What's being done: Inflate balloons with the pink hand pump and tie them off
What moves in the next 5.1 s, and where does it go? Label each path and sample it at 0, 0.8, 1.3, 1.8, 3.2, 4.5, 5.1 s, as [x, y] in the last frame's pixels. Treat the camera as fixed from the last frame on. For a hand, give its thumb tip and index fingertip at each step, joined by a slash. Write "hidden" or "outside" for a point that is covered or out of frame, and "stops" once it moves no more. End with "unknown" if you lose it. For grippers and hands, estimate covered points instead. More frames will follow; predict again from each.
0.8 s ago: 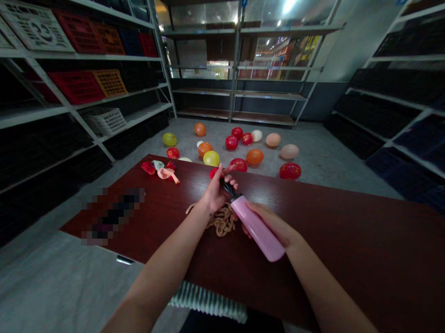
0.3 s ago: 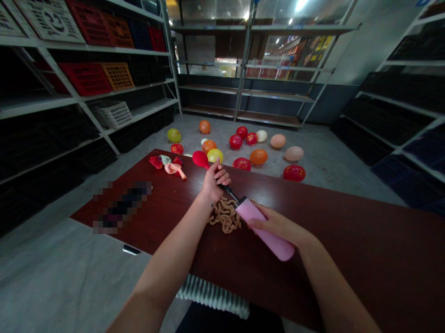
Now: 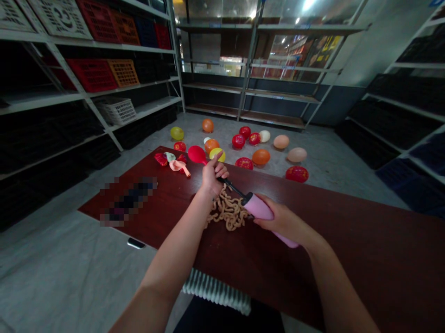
pink hand pump: [259, 209] [270, 194] [260, 196] [248, 198] [269, 191] [260, 194] [292, 230]
red balloon: [197, 154] [178, 165] [182, 169] [198, 170] [175, 171] [176, 171] [163, 177]
left hand: [218, 156]/[221, 156] [191, 154]/[199, 167] [201, 160]/[204, 171] [219, 164]/[221, 179] [194, 159]/[198, 168] [191, 159]/[202, 172] [194, 162]/[197, 186]
right hand: [255, 219]/[251, 194] [273, 201]/[278, 191] [263, 204]/[270, 189] [250, 207]/[257, 196] [277, 196]/[283, 188] [267, 201]/[276, 191] [298, 233]/[311, 221]

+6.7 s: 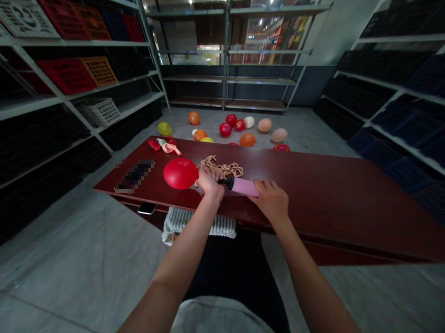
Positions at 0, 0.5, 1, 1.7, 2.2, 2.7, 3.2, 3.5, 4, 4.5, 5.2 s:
pink hand pump: [242, 186] [239, 188] [232, 185] [239, 180] [237, 181] [232, 184] [236, 182] [239, 180] [239, 178] [231, 184] [236, 181]
red balloon: [181, 174] [137, 176] [125, 175] [162, 161] [174, 162] [139, 167] [121, 150] [143, 137] [178, 144] [137, 166] [116, 144]
left hand: [200, 162]/[207, 176] [165, 163]/[170, 176] [145, 157]/[155, 172] [180, 149]/[190, 164] [197, 156]/[202, 169] [173, 158]/[170, 170] [157, 141]/[159, 157] [176, 134]/[180, 150] [206, 144]/[209, 159] [163, 148]/[174, 166] [151, 137]/[156, 152]
right hand: [251, 193]/[255, 182] [248, 195]/[254, 184] [243, 189]/[248, 179] [243, 187]/[250, 175] [240, 188]/[248, 176] [239, 191]/[245, 177] [238, 191]/[246, 179] [239, 189]/[247, 179] [239, 187]/[249, 177] [237, 191]/[245, 179] [240, 189]/[248, 179]

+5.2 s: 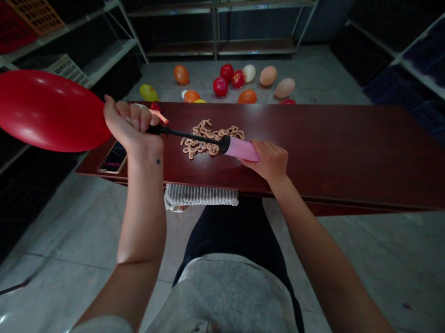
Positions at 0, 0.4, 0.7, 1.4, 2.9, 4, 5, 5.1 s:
pink hand pump: [236, 148] [242, 142] [245, 140] [230, 151] [245, 139] [232, 152] [244, 139] [241, 141]
red balloon: [50, 111] [119, 76] [146, 73] [85, 118] [143, 71] outside [138, 74] [139, 88]
left hand: [108, 96]/[122, 120] [167, 72]/[183, 106] [195, 75]/[207, 110] [138, 103]/[151, 129] [193, 77]/[205, 110] [81, 84]/[103, 119] [188, 83]/[204, 111] [186, 91]/[199, 116]

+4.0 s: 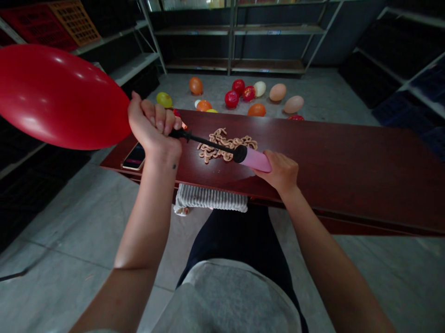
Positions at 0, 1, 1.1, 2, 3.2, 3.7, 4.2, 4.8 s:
pink hand pump: [250, 158] [259, 148] [257, 150] [245, 158] [258, 148] [251, 156] [250, 158] [256, 151]
red balloon: [59, 97] [182, 86] [179, 97] [90, 118] [176, 94] [142, 109] [99, 107] [141, 90]
left hand: [136, 92]/[148, 121] [217, 96]/[229, 120] [214, 102]/[223, 125] [138, 103]/[162, 126] [214, 98]/[225, 122] [194, 108]/[203, 130] [167, 103]/[178, 128] [189, 88]/[201, 114]

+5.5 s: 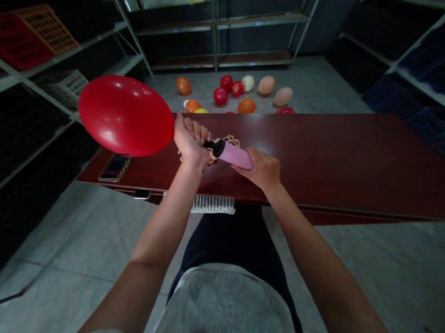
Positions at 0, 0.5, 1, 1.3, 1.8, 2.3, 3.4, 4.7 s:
pink hand pump: [232, 154] [228, 160] [231, 158] [236, 153] [232, 152] [226, 159] [216, 150] [223, 150]
red balloon: [126, 116] [81, 126] [35, 112] [85, 96] [131, 114] [85, 133] [96, 105] [102, 113]
left hand: [180, 112]/[188, 134] [149, 115]/[160, 141] [120, 101]/[141, 132] [158, 95]/[174, 126] [176, 110]/[190, 133] [146, 120]/[154, 142] [159, 100]/[161, 123] [162, 100]/[169, 127]
right hand: [233, 165]/[244, 152] [232, 169]/[242, 153] [234, 167]/[245, 154] [236, 164]/[247, 151] [234, 164]/[245, 152] [233, 168]/[243, 154] [222, 163]/[235, 146] [228, 163]/[242, 149]

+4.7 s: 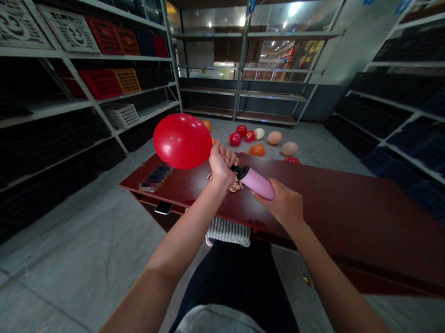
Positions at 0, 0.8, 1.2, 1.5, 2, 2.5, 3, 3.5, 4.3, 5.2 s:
pink hand pump: [254, 180] [264, 188] [266, 187] [255, 179] [255, 187] [269, 191] [257, 186] [250, 183] [267, 188] [246, 181]
red balloon: [183, 142] [164, 138] [160, 139] [174, 138] [178, 149] [158, 143] [165, 146] [173, 146] [151, 151] [169, 158]
left hand: [219, 140]/[221, 157] [202, 140]/[200, 152] [200, 135]/[204, 153] [217, 136]/[221, 156] [213, 149]/[214, 162] [198, 142]/[198, 155] [208, 141]/[212, 160] [212, 147]/[211, 160] [193, 143]/[194, 157] [210, 152]/[213, 166]
right hand: [254, 192]/[265, 183] [268, 200]/[278, 188] [266, 197]/[275, 186] [254, 190]/[265, 180] [259, 196]/[267, 185] [274, 202]/[280, 190] [258, 196]/[265, 184] [253, 194]/[261, 178] [271, 196]/[278, 184] [242, 184]/[248, 175]

